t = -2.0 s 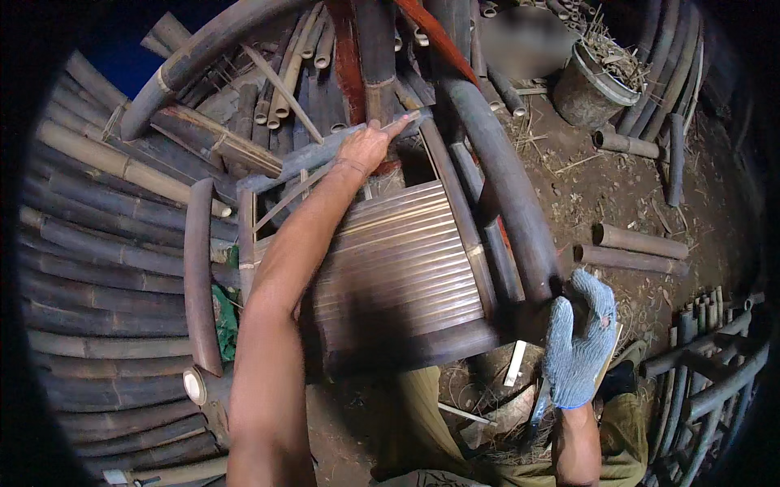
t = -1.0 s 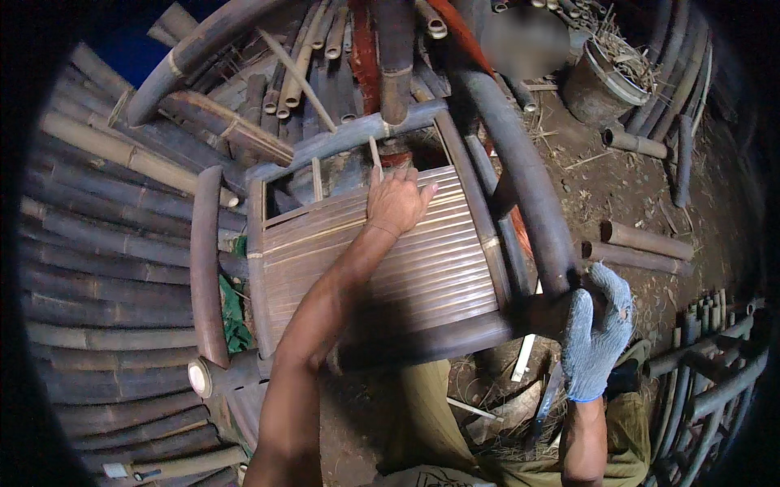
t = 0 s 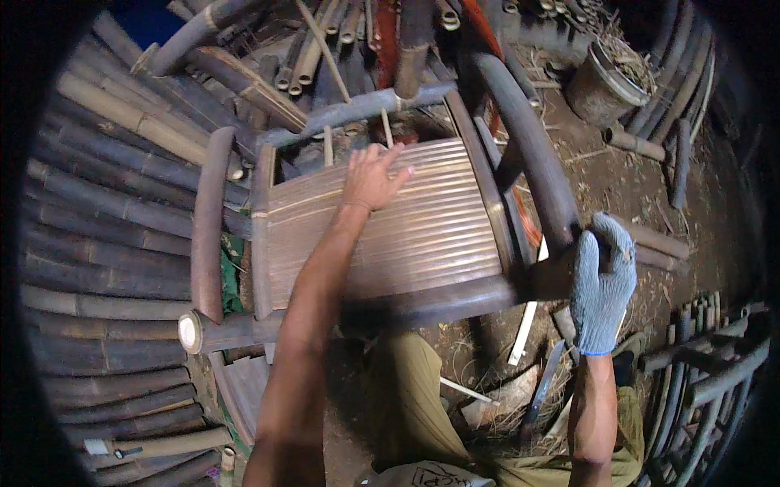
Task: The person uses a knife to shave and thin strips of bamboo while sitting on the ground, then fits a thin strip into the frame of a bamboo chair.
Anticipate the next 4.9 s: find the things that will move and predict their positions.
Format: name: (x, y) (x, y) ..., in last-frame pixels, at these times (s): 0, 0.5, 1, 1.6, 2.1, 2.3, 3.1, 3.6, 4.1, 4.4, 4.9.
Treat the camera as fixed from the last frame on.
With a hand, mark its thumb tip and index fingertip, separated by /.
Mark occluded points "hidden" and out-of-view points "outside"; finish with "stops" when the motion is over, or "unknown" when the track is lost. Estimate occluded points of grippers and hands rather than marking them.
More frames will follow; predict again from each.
large knife with wooden handle: (540, 392) (540, 392) (547, 392) (549, 394) (513, 402) (502, 407) (580, 395) (578, 432) (532, 442) (592, 413) (609, 402)
thin bamboo slat: (361, 162) (386, 163) hidden hidden hidden hidden hidden hidden hidden hidden hidden
thin bamboo slat: (461, 388) (461, 388) (431, 376) (504, 449) (495, 464) (498, 459) (516, 449) (566, 425) (568, 423) (519, 463) (521, 452)
left hand: (412, 171)/(399, 146) (392, 240)/(374, 213) (403, 367)/(404, 358) (492, 431)/(489, 428) (496, 443)/(497, 441) (495, 443)/(494, 441) (492, 457)/(495, 442) (520, 441)/(514, 445) (512, 447)/(511, 440) (476, 479)/(485, 461) (451, 485)/(459, 468)
right hand: (589, 236)/(601, 220) (563, 366)/(579, 358) (534, 417)/(549, 406) (542, 408)/(542, 402) (511, 415)/(511, 418) (506, 418)/(505, 421) (562, 385)/(551, 393) (560, 438)/(573, 429) (524, 448)/(538, 440) (582, 416)/(587, 412) (595, 405)/(598, 402)

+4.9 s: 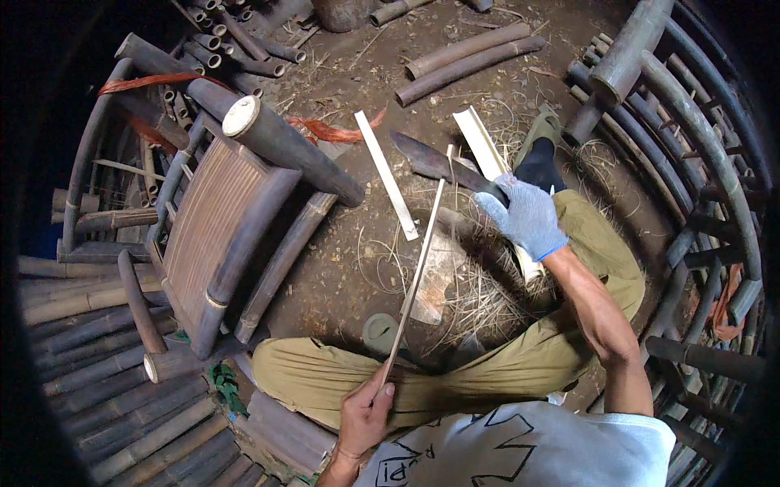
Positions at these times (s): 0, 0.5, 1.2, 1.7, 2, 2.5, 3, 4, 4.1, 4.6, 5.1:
large knife with wooden handle: (463, 175) (469, 167) (450, 183) (438, 235) (478, 160) (433, 246) (518, 134) (529, 138) (533, 129) (461, 197) (418, 276)
thin bamboo slat: (408, 302) (385, 273) (427, 259) (422, 278) (402, 262) (423, 260) (425, 314) (456, 307) (415, 288) (413, 346) (397, 248)
left hand: (390, 387)/(389, 365) (377, 357)/(386, 336) (414, 336)/(417, 312) (390, 378)/(397, 352) (378, 348)/(398, 328) (400, 310)/(419, 286) (373, 405)/(400, 380) (408, 404)/(419, 376) (387, 392)/(400, 370) (409, 298)/(418, 274) (396, 308)/(400, 289)
right hand: (477, 196)/(495, 193) (488, 196)/(497, 198) (463, 215)/(481, 211) (465, 241)/(479, 223) (493, 197)/(498, 194) (443, 268)/(469, 254) (528, 167)/(535, 173) (537, 164)/(541, 174) (542, 164)/(544, 177) (438, 209)/(435, 222) (428, 298)/(454, 278)

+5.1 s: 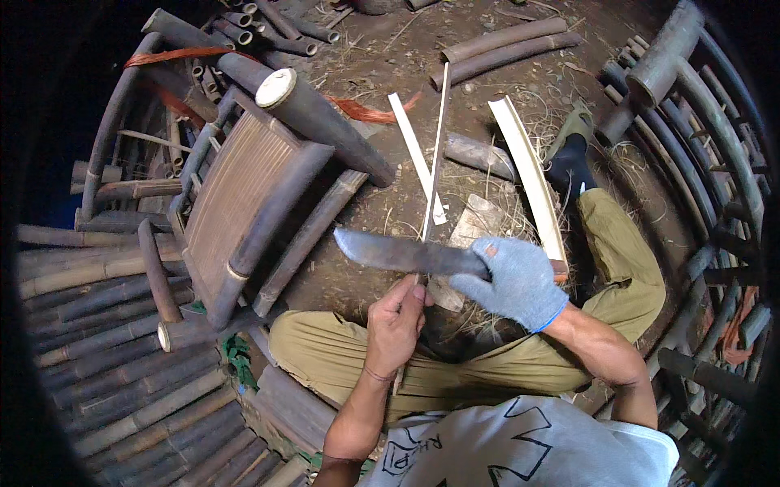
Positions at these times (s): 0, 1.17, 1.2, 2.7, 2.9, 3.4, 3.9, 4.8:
large knife with wooden handle: (445, 259) (472, 214) (474, 217) (500, 182) (560, 129) (471, 218) (600, 111) (477, 238)
thin bamboo slat: (427, 229) (456, 247) (456, 247) (435, 313) (423, 301) (458, 262) (441, 296) (219, 161)
left hand: (420, 289)/(426, 271) (435, 305)/(439, 279) (437, 310)/(441, 285) (399, 357)/(421, 334) (383, 378)/(407, 354) (433, 324)/(441, 298) (391, 385)/(407, 361) (197, 183)/(206, 191)
right hand: (454, 281)/(481, 264) (476, 254)/(497, 240) (481, 247)/(501, 233) (511, 208)/(530, 195) (565, 161)/(571, 168) (486, 242)/(509, 228) (593, 134)/(592, 143) (305, 55)/(303, 38)

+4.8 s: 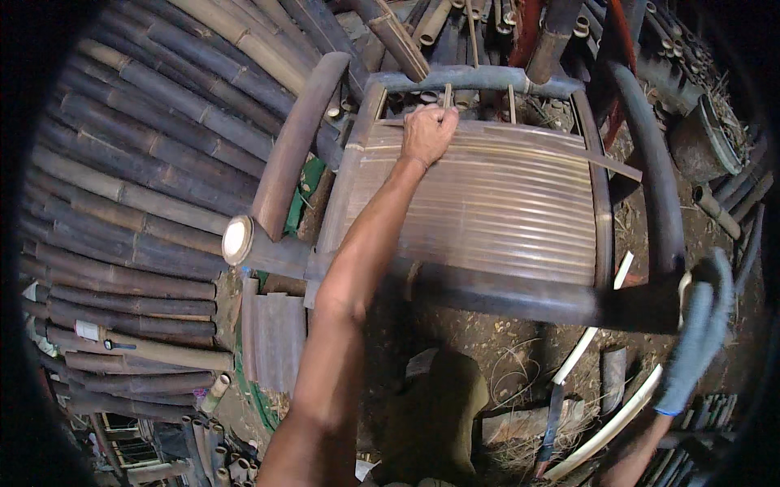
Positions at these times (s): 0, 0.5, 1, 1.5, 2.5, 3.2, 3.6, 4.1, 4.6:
large knife with wooden handle: (550, 432) (550, 432) (550, 432) (550, 432) (550, 432) (550, 432) (542, 415) (595, 435) (626, 431)
thin bamboo slat: (512, 138) (485, 117) (483, 93) (483, 99) (476, 121) (494, 118) hidden hidden hidden
wider bamboo strip, pale inside and brown outside: (595, 326) (595, 326) (595, 326) (595, 326) (595, 326) (595, 326) (595, 326) (587, 307) (645, 407)
left hand: (455, 109)/(447, 122) (455, 100)/(459, 73) (534, 103)/(560, 92) (553, 110)/(540, 101) (507, 127)/(474, 115) (496, 185)/(468, 137) (562, 365)/(552, 354) (544, 367)/(539, 350) (534, 447)/(548, 433)
right hand: (707, 287)/(717, 259) (675, 281)/(690, 259) (666, 292)/(688, 265) (665, 290)/(686, 265) (674, 284)/(689, 263) (641, 371)/(670, 355) (532, 447)/(544, 444) (568, 454)/(586, 448) (592, 444)/(595, 434)

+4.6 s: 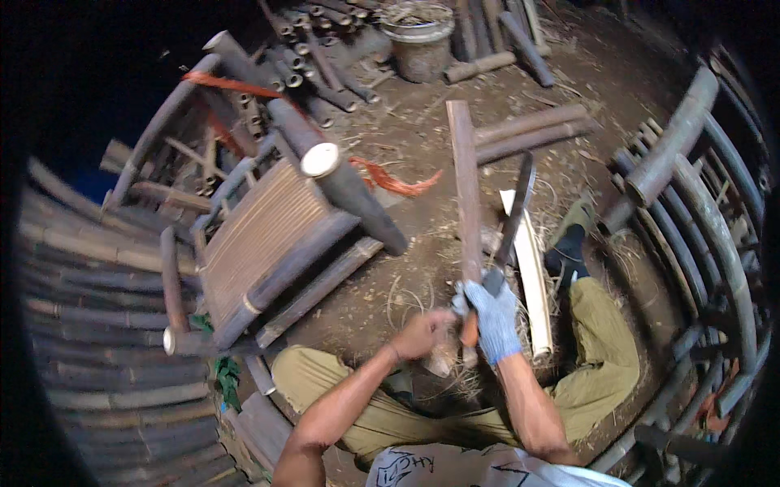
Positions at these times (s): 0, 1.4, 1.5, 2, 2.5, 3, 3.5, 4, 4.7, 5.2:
large knife with wooden handle: (502, 250) (434, 299) (435, 300) (438, 303) (440, 289) (465, 245) (462, 293) (489, 301) (487, 316) (479, 331)
wider bamboo strip, pale inside and brown outside: (468, 219) (411, 281) (412, 281) (415, 285) (411, 269) (440, 246) (433, 249) (465, 254) (463, 254) (414, 172)
narrow split bamboo strip: hidden hidden hidden hidden hidden hidden (456, 231) (489, 229) (498, 238) (433, 223)
left hand: (450, 335)/(454, 317) (416, 288)/(413, 274) (415, 287)/(412, 274) (415, 291)/(416, 278) (444, 185)/(437, 184) (455, 186)/(442, 189) (453, 191)/(442, 182) (498, 208)/(483, 207) (508, 213)/(497, 213) (338, 82)/(363, 74)
right hand: (468, 284)/(471, 278) (441, 355)/(456, 336) (442, 355)/(456, 338) (445, 355)/(456, 342) (434, 314)/(450, 318) (460, 275)/(477, 278) (454, 304)/(469, 316) (482, 315)/(499, 318) (483, 331)/(496, 329) (488, 355)/(497, 353)

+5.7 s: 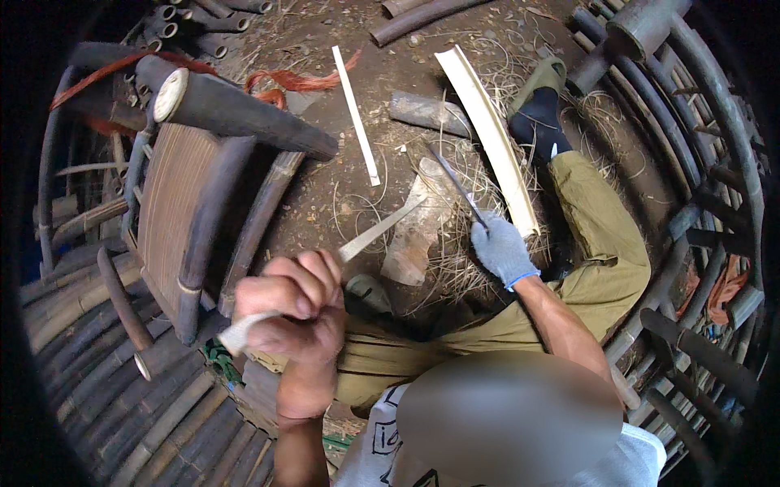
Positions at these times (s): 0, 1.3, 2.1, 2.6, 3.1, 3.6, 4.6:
large knife with wooden handle: (467, 201) (448, 188) (382, 228) (417, 186) (433, 143) (386, 215) (380, 254)
wider bamboo strip, pale inside and brown outside: (347, 252) (362, 210) (348, 196) (382, 297) (339, 241) (372, 217) (383, 228)
left hand: (241, 354)/(300, 303) (400, 193)/(382, 171) (362, 261)/(377, 273) (387, 320)/(387, 293) (341, 340)/(352, 307) (371, 301)/(373, 264) (357, 300)/(382, 268)
right hand: (476, 223)/(479, 223) (456, 211)/(458, 209) (397, 257)/(420, 230) (422, 212)/(451, 197) (446, 181)/(465, 177) (396, 245)/(425, 225) (398, 277)/(432, 257)

